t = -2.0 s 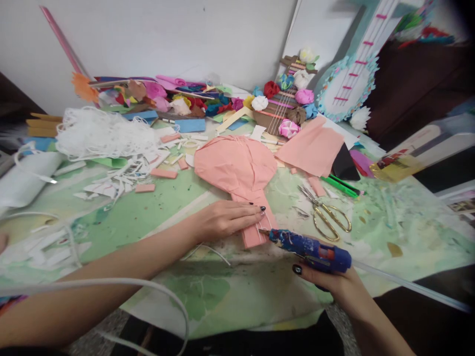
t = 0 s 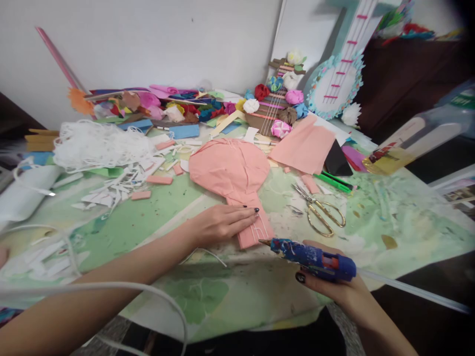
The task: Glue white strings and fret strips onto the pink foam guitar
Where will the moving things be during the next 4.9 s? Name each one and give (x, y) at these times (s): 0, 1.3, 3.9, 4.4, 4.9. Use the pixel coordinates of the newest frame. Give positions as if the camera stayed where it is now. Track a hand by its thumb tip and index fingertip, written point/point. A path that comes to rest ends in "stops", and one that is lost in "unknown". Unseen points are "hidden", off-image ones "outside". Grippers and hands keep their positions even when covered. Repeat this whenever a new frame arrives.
blue hot glue gun: (319, 261) (374, 304) (398, 228) stops
left hand: (241, 225)/(256, 221) (240, 223)/(260, 219) (244, 228)/(250, 227) (245, 231)/(250, 229) (244, 234)/(249, 232)
right hand: (300, 273)/(297, 251) (336, 307)/(339, 294) unknown

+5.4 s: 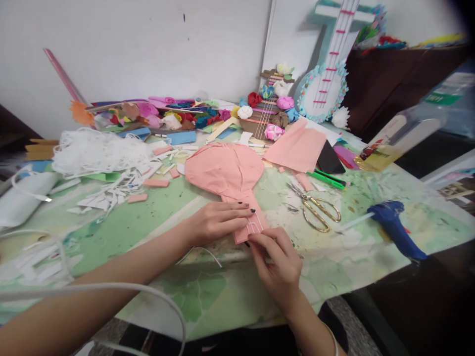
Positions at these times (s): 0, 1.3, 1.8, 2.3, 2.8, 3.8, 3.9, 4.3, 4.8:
pink foam guitar: (226, 178) (220, 154) (181, 120) (241, 247) (252, 243) (261, 225) (265, 211) (282, 189) (264, 187)
white string: (249, 224) (235, 174) (181, 47) (249, 231) (261, 232) (261, 214) (265, 201) (276, 172) (251, 171)
left hand: (239, 230)/(248, 227) (227, 181)/(232, 175) unknown
right hand: (258, 242)/(249, 239) (282, 251)/(280, 249) (305, 236)/(313, 211) (309, 286)/(302, 258) (309, 261)/(294, 238) (314, 258)/(301, 232) (320, 255)/(307, 226) (323, 255)/(315, 221) (320, 223)/(310, 200)

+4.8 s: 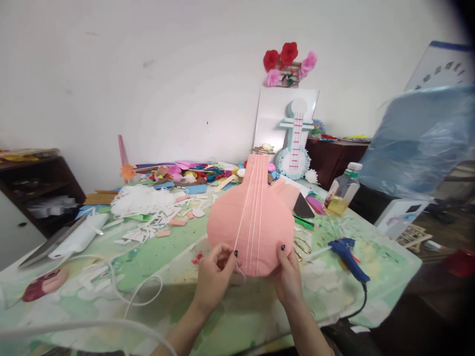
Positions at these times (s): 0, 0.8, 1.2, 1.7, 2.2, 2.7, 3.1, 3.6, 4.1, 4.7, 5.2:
pink foam guitar: (251, 222) (250, 220) (251, 221) (250, 222) (245, 229) (244, 240) (244, 235) stops
blue hot glue gun: (345, 252) (345, 252) (345, 252) (345, 252) (345, 252) (345, 252) (343, 249) (349, 250) (306, 292) (271, 296) (270, 296)
white string: (243, 213) (248, 214) (250, 216) (250, 218) (242, 227) (241, 237) (240, 235) stops
left hand: (237, 253)/(234, 261) (245, 273)/(243, 280) (247, 274)/(246, 278) (246, 275)/(246, 279) (244, 274)/(242, 277) (247, 277)/(246, 279) (246, 273)/(244, 275) (253, 268)/(250, 268) (248, 271)/(247, 270) (246, 277)/(246, 275) (244, 278)/(245, 275)
right hand: (282, 244)/(281, 233) (280, 242)/(279, 232) (282, 241)/(280, 232) (282, 242)/(279, 232) (275, 240)/(272, 232) (281, 249)/(277, 252) (333, 253)/(348, 246) (347, 260)/(353, 257) (289, 301)/(291, 298) (264, 308)/(266, 308) (264, 307)/(262, 303)

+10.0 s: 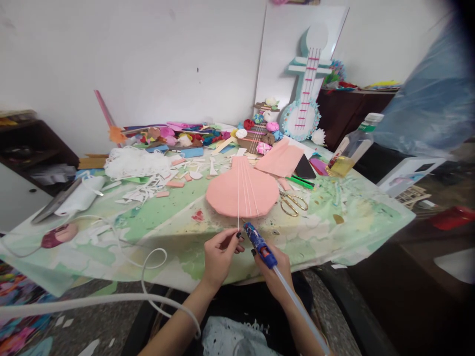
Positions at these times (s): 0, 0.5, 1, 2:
blue hot glue gun: (260, 246) (278, 251) stops
right hand: (257, 254)/(259, 257) (266, 254)/(267, 255) (270, 253)/(272, 261) (270, 253)/(271, 257)

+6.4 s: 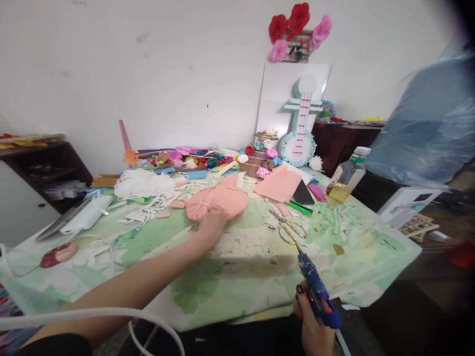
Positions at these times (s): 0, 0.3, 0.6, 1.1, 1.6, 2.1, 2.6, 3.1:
pink foam guitar: (218, 201) (230, 200) stops
blue hot glue gun: hidden hidden (304, 224) (265, 192) (265, 196) (260, 211) (257, 212) (257, 213)
white string: (210, 201) (228, 201) (228, 207) (232, 215) stops
left hand: (212, 213)/(213, 210) (239, 217)/(240, 216) (229, 222)/(231, 221) (236, 207)/(229, 211) (234, 206)/(232, 208) stops

